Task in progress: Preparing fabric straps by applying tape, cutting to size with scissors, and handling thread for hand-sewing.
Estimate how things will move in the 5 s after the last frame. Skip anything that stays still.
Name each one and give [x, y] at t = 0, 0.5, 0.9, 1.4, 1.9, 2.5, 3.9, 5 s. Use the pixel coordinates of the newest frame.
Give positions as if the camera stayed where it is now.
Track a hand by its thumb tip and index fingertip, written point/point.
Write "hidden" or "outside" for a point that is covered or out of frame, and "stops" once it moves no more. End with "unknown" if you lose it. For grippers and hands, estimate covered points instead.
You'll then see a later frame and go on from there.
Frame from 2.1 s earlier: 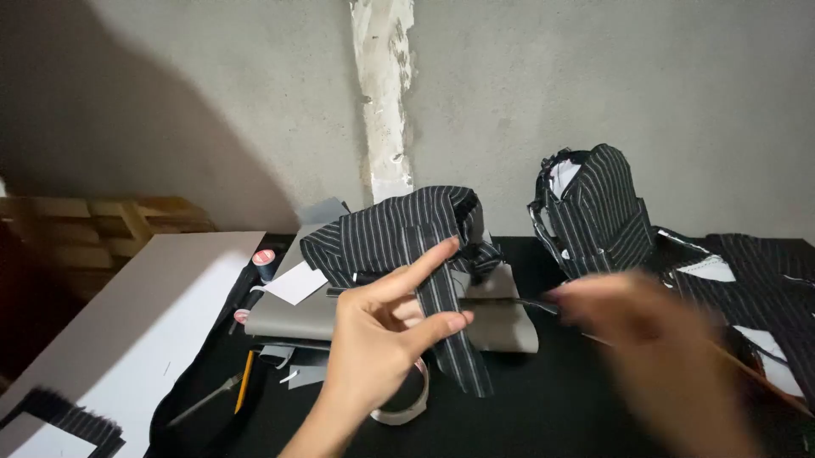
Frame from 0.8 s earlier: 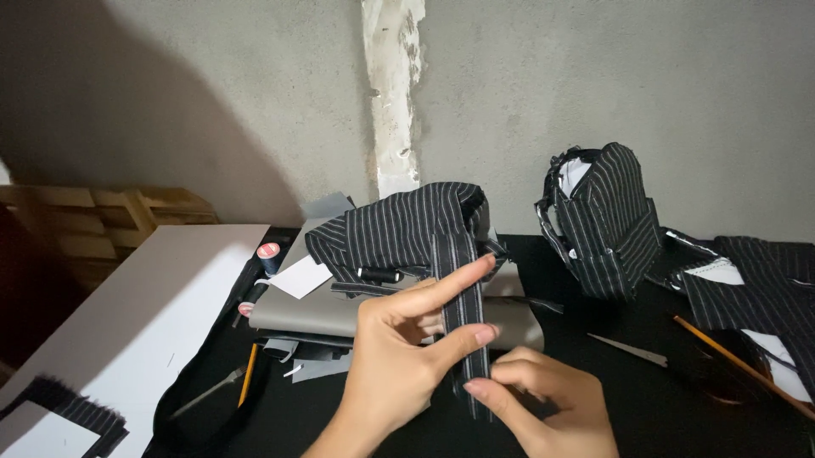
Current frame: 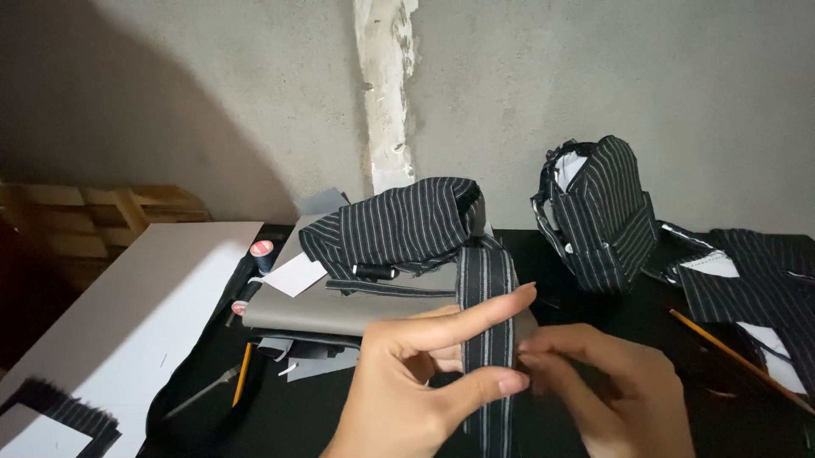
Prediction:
black pinstriped fabric strap: [489, 346] [497, 356] [499, 356] [506, 358] [495, 349] [486, 342] [447, 307] [464, 304]
sewing needle with black thread: [520, 352] [528, 355] hidden hidden hidden hidden hidden [492, 315]
left hand: [528, 375]/[518, 282] [540, 390]/[534, 298] [536, 381]/[532, 298] [542, 385]/[544, 316] [530, 379]/[533, 301] [521, 375]/[519, 287] [471, 335]/[471, 262] [499, 336]/[491, 255]
right hand: [531, 356]/[514, 359] [543, 348]/[523, 376] [535, 352]/[518, 379] [526, 355]/[521, 406] [537, 359]/[515, 349] [527, 359]/[503, 352] [541, 425]/[545, 436] [506, 315]/[494, 321]

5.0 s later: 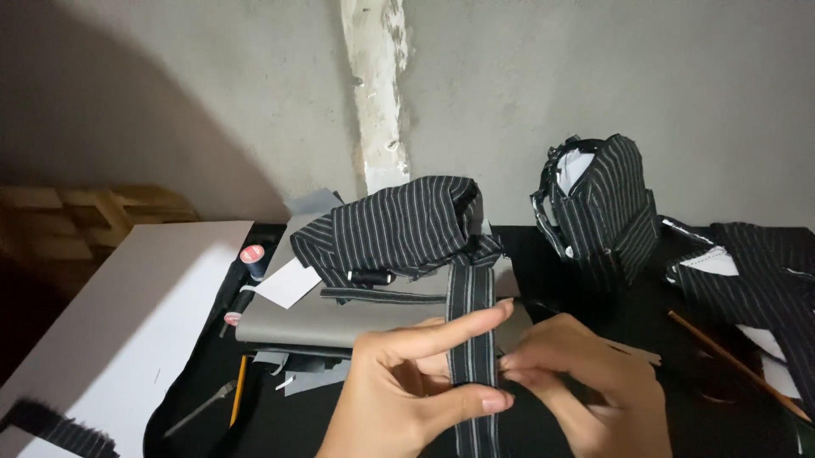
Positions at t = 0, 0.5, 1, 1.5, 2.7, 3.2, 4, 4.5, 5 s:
black pinstriped fabric strap: [472, 359] [480, 366] [483, 369] [488, 373] [482, 356] [441, 315] [453, 343] [440, 335] [377, 299]
sewing needle with black thread: [500, 363] [508, 363] hidden hidden [488, 357] hidden hidden [465, 374] [462, 371]
left hand: [510, 399]/[500, 303] [520, 406]/[515, 311] [519, 401]/[516, 321] [525, 401]/[524, 334] [510, 381]/[509, 314] [460, 341]/[456, 279] [461, 389]/[482, 294] [454, 372]/[467, 281] [394, 328]/[400, 236]
right hand: [515, 363]/[503, 370] [519, 362]/[505, 368] [518, 365]/[509, 382] [516, 362]/[506, 395] [502, 353]/[494, 355] unknown

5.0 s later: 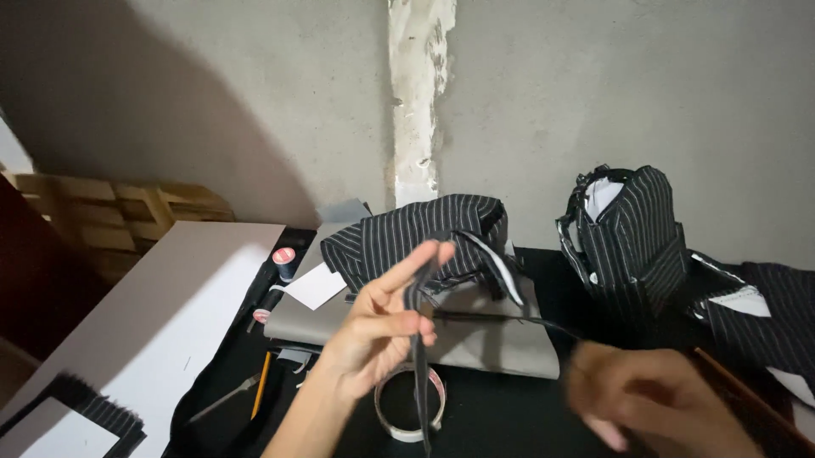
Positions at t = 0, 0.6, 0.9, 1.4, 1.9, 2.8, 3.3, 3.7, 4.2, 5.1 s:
black pinstriped fabric strap: [414, 300] [444, 322] [422, 305] [430, 312] [416, 331] [415, 332] [456, 355] [466, 363] [460, 364] [407, 336]
sewing needle with black thread: [492, 377] [490, 372] [524, 388] [551, 424] [538, 419] hidden hidden [473, 409] [474, 430] [551, 386]
left hand: [430, 329]/[439, 244] [453, 356]/[470, 273] [428, 327]/[439, 250] [424, 341]/[445, 256] [410, 374]/[429, 266] [421, 374]/[427, 257] [447, 399]/[475, 283] [458, 401]/[490, 297] [452, 407]/[483, 296] [404, 372]/[416, 259]
right hand: [618, 395]/[603, 423] [514, 410]/[504, 427] [553, 436]/outside outside [569, 456]/outside [804, 321]/[715, 323] [522, 403]/[499, 403] [477, 422]/[472, 425] [476, 440]/[478, 434] [679, 418]/[667, 446]

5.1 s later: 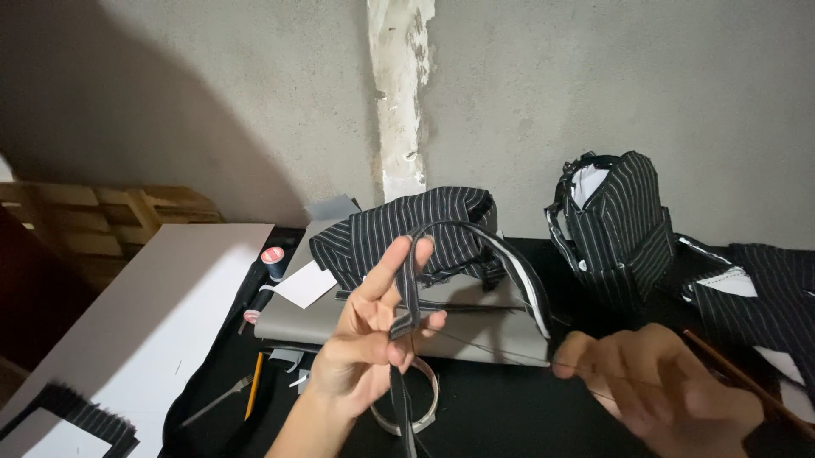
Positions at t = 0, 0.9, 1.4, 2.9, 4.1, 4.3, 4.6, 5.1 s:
black pinstriped fabric strap: [405, 322] [426, 355] [414, 362] [415, 387] [437, 358] [437, 349] [409, 317] [406, 315]
sewing needle with black thread: [550, 365] [540, 370] [534, 349] hidden [548, 440] [555, 436] [566, 430] [580, 422]
left hand: [403, 357]/[411, 246] [415, 388]/[427, 270] [402, 402]/[412, 280] [402, 423]/[403, 299] [429, 392]/[426, 282] [422, 374]/[424, 274] [403, 343]/[396, 250] [397, 339]/[389, 251]
right hand: [677, 388]/[665, 417] [672, 408]/[559, 304] [590, 329]/[617, 364] [650, 371]/[629, 386] [569, 446]/[549, 440] outside outside [607, 450]/[582, 450]

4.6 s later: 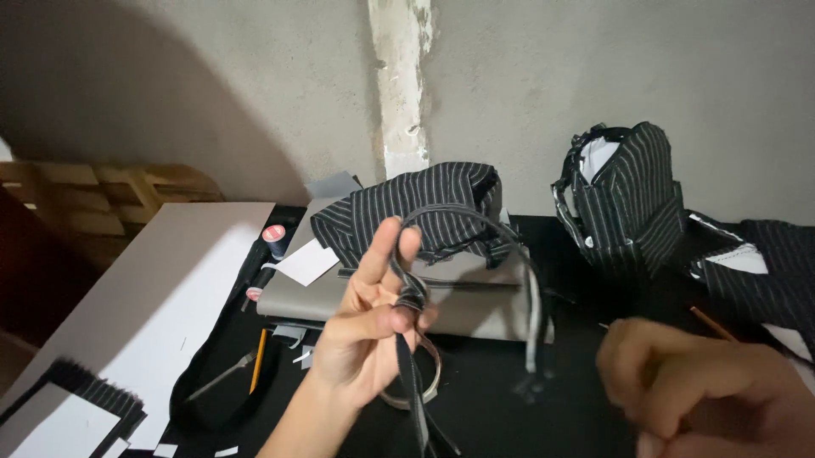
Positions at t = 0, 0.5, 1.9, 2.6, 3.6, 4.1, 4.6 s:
black pinstriped fabric strap: [411, 295] [409, 294] [421, 305] [430, 306] [423, 312] [429, 331] [449, 322]
sewing needle with black thread: [573, 409] [586, 401] [556, 395] hidden [476, 372] [491, 367] [517, 348]
left hand: [405, 322]/[397, 227] [399, 318]/[390, 228] [408, 329]/[403, 238] [419, 332]/[413, 241] [415, 337]/[412, 241] [420, 353]/[420, 254] [443, 352]/[450, 270]
right hand: [654, 446]/[656, 453] [615, 429]/[588, 429] [564, 449]/[569, 432] outside/[468, 403] [487, 380]/[471, 395] [499, 363]/[486, 376] [531, 349]/[520, 360]

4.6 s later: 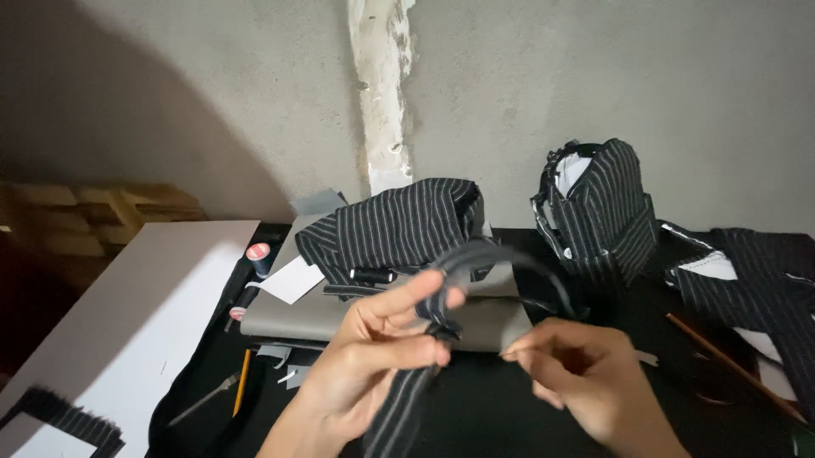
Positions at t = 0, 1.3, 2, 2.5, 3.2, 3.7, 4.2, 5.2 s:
black pinstriped fabric strap: [441, 326] [397, 275] [462, 419] stops
sewing needle with black thread: [507, 352] hidden [491, 423] [477, 443] outside [465, 438] [471, 447] [464, 451]
left hand: [436, 357]/[440, 277] [407, 298]/[385, 225] [436, 436]/[440, 394] [477, 448]/[481, 435] [463, 446]/outside [457, 433]/[459, 446] [470, 450]/[468, 434] [462, 445]/[460, 444]
right hand: [520, 352]/[510, 364] [678, 321]/[672, 338] [507, 423]/[491, 435] [486, 448]/[479, 454] outside outside outside outside

